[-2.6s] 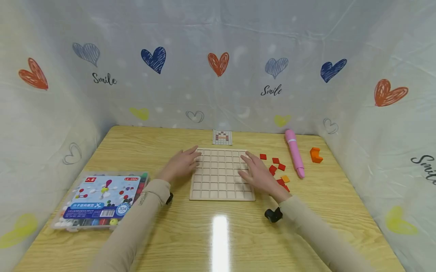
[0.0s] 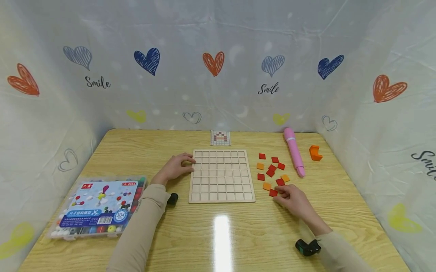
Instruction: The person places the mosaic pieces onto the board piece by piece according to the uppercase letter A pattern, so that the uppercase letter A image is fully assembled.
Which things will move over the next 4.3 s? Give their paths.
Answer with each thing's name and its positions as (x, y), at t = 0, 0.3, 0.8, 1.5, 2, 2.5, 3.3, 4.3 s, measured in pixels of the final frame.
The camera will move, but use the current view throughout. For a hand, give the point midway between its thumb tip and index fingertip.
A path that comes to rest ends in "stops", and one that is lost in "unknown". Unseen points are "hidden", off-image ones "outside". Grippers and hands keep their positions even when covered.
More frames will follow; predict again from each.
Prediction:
red square mosaic tile: (273, 193) (272, 194) (273, 194) (249, 167) (223, 154) stops
right hand: (273, 195) (273, 196) (272, 195) (247, 167) (222, 154) (219, 153) (219, 153) (250, 178)

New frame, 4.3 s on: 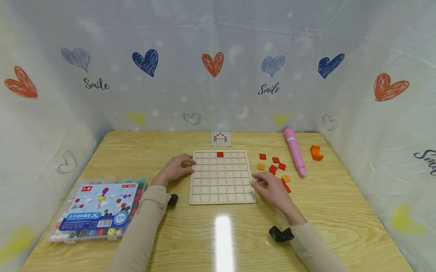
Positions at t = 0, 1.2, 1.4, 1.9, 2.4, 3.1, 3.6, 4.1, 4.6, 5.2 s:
red square mosaic tile: (287, 189) (285, 188) (285, 188) (286, 184) (260, 167) (217, 161) (212, 161) stops
right hand: (250, 181) (284, 189) (284, 189) (285, 185) (260, 168) (217, 160) (211, 159) (210, 160) (214, 163) (247, 180)

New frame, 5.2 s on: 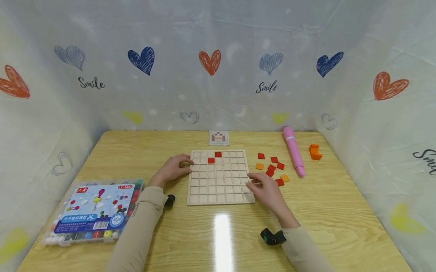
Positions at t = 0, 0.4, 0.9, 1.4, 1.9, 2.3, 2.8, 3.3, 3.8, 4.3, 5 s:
red square mosaic tile: (280, 182) (280, 182) (280, 182) (279, 182) (280, 186) (279, 187) (276, 179) (257, 161) (238, 160) (228, 161) (225, 160)
right hand: (246, 180) (280, 187) (283, 186) (278, 183) (281, 186) (278, 187) (274, 179) (256, 162) (237, 159) (228, 160) (224, 160)

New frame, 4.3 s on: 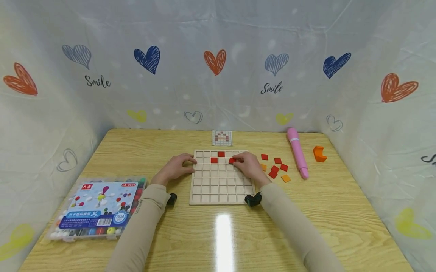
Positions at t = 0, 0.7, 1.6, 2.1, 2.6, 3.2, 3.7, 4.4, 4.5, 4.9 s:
right hand: (231, 160) (227, 160) (238, 158) (267, 173) (274, 180) (274, 176) (273, 176) (276, 180) stops

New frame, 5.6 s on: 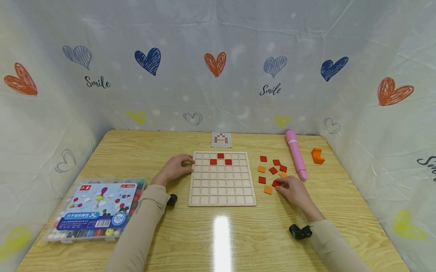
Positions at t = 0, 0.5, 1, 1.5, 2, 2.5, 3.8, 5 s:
red square mosaic tile: (275, 184) (267, 171) (238, 167) (216, 166) (208, 168) stops
right hand: (275, 184) (266, 172) (236, 168) (214, 166) (207, 166) (205, 168) (228, 171) (266, 182)

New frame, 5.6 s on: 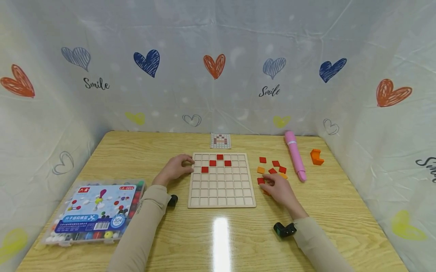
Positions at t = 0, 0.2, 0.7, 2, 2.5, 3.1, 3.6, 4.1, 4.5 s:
red square mosaic tile: (261, 181) (260, 180) (259, 181) (252, 174) (233, 173) (208, 177) (204, 176) stops
right hand: (261, 180) (258, 181) (257, 182) (248, 174) (231, 173) (207, 177) stops

